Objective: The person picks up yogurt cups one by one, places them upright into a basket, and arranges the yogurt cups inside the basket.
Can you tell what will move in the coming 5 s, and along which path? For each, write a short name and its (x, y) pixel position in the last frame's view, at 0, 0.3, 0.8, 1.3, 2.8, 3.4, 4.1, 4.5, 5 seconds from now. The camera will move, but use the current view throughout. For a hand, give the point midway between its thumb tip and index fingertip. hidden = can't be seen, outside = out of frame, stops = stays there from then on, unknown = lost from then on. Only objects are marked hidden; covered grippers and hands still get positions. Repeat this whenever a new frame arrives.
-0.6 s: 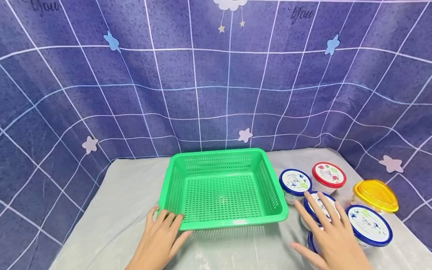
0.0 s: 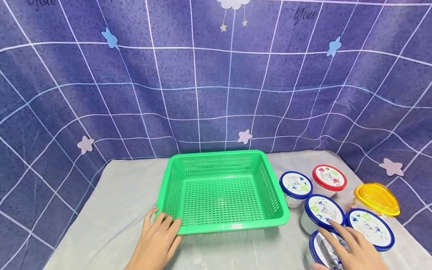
blue-lidded yogurt cup: (327, 251) (325, 251) (328, 253) (331, 250) (307, 192) (281, 173) (265, 167) (256, 167) (251, 166)
right hand: (308, 248) (310, 258) (316, 261) (322, 254) (299, 194) (275, 176) (259, 166) (250, 166) (243, 166)

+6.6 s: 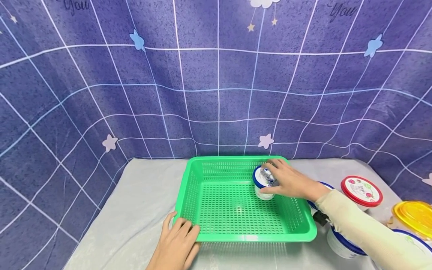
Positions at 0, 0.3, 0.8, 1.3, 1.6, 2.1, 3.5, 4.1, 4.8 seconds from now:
blue-lidded yogurt cup: (345, 241) (345, 241) (345, 241) (345, 241) (345, 241) (345, 241) (349, 235) (351, 236) (361, 229)
right hand: (257, 178) (260, 179) (270, 186) (281, 190) (289, 195) (307, 203) (336, 228) (337, 231) (345, 226)

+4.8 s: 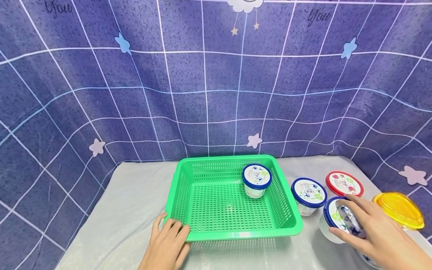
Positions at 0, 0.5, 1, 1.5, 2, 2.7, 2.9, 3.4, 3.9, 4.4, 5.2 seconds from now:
blue-lidded yogurt cup: (341, 219) (338, 212) (331, 194) (320, 181) (299, 182) (271, 196) (270, 198) (267, 204) (265, 207) stops
right hand: (328, 218) (327, 210) (320, 192) (310, 180) (285, 183) (258, 195) (257, 199) (255, 206) (258, 212) (260, 213) (278, 211)

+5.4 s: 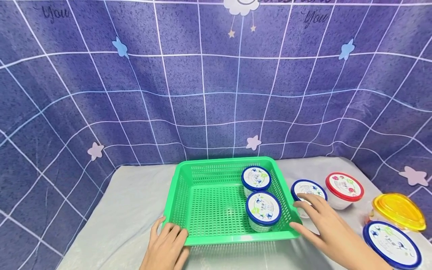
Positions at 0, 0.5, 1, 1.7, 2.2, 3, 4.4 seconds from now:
blue-lidded yogurt cup: (391, 245) (391, 245) (391, 245) (384, 248) (381, 246) (379, 247) (327, 194)
right hand: (286, 215) (311, 219) (347, 221) (367, 226) (363, 234) (364, 230) (307, 189)

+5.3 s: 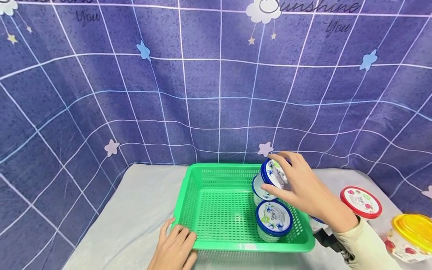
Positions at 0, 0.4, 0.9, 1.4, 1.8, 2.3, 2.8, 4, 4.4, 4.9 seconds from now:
blue-lidded yogurt cup: (275, 175) (253, 170) (237, 172) (237, 181) (237, 185) (237, 190) stops
blue-lidded yogurt cup: (319, 220) (319, 220) (319, 220) (319, 220) (319, 220) (319, 220) (319, 220) (319, 220) (319, 220) (323, 211)
right hand: (261, 171) (241, 165) (223, 169) (222, 178) (222, 182) (230, 187) (232, 192) (282, 190) (303, 195) (306, 202)

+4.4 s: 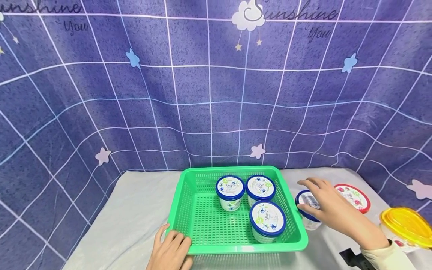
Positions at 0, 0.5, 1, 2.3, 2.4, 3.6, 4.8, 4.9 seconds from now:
blue-lidded yogurt cup: (311, 208) (311, 207) (310, 205) (304, 188) (300, 187) (229, 216) (229, 225) (230, 224)
right hand: (294, 194) (298, 201) (297, 201) (294, 186) (289, 186) (219, 214) (221, 222) (226, 220)

